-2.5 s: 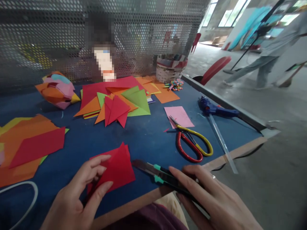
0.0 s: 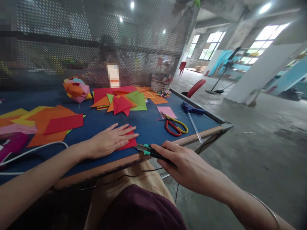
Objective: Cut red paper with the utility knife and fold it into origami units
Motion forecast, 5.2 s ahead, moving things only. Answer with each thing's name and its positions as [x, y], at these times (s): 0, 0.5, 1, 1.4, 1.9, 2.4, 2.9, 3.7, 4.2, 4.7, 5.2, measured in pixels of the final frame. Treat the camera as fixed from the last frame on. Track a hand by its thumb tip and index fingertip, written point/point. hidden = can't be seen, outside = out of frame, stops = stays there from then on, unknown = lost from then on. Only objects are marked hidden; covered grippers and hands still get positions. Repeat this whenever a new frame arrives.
black and green utility knife: [155, 153] [153, 156] [150, 158] [147, 159] [144, 160] [141, 160] [139, 161] [136, 163] [132, 163] [129, 163] [125, 170]
right hand: [160, 160]/[150, 148] [158, 163]/[148, 151] [156, 165]/[146, 152] [153, 168]/[143, 153] [149, 169]/[140, 153] [146, 168]/[138, 153] [144, 169]/[136, 154] [141, 171]/[133, 156] [136, 171]/[129, 155] [133, 170]/[126, 156] [131, 180]/[122, 171]

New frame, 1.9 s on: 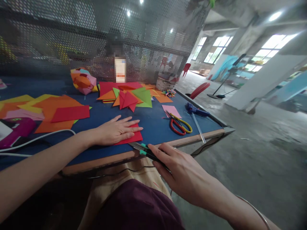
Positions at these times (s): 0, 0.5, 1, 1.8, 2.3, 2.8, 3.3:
black and green utility knife: [151, 154] [148, 155] [145, 155] [142, 156] [139, 156] [136, 156] [133, 162]
right hand: [155, 163]/[146, 148] [152, 162]/[144, 147] [150, 163]/[142, 148] [147, 164]/[139, 150] [142, 164]/[135, 149] [140, 163]/[133, 149] [139, 172]/[129, 163]

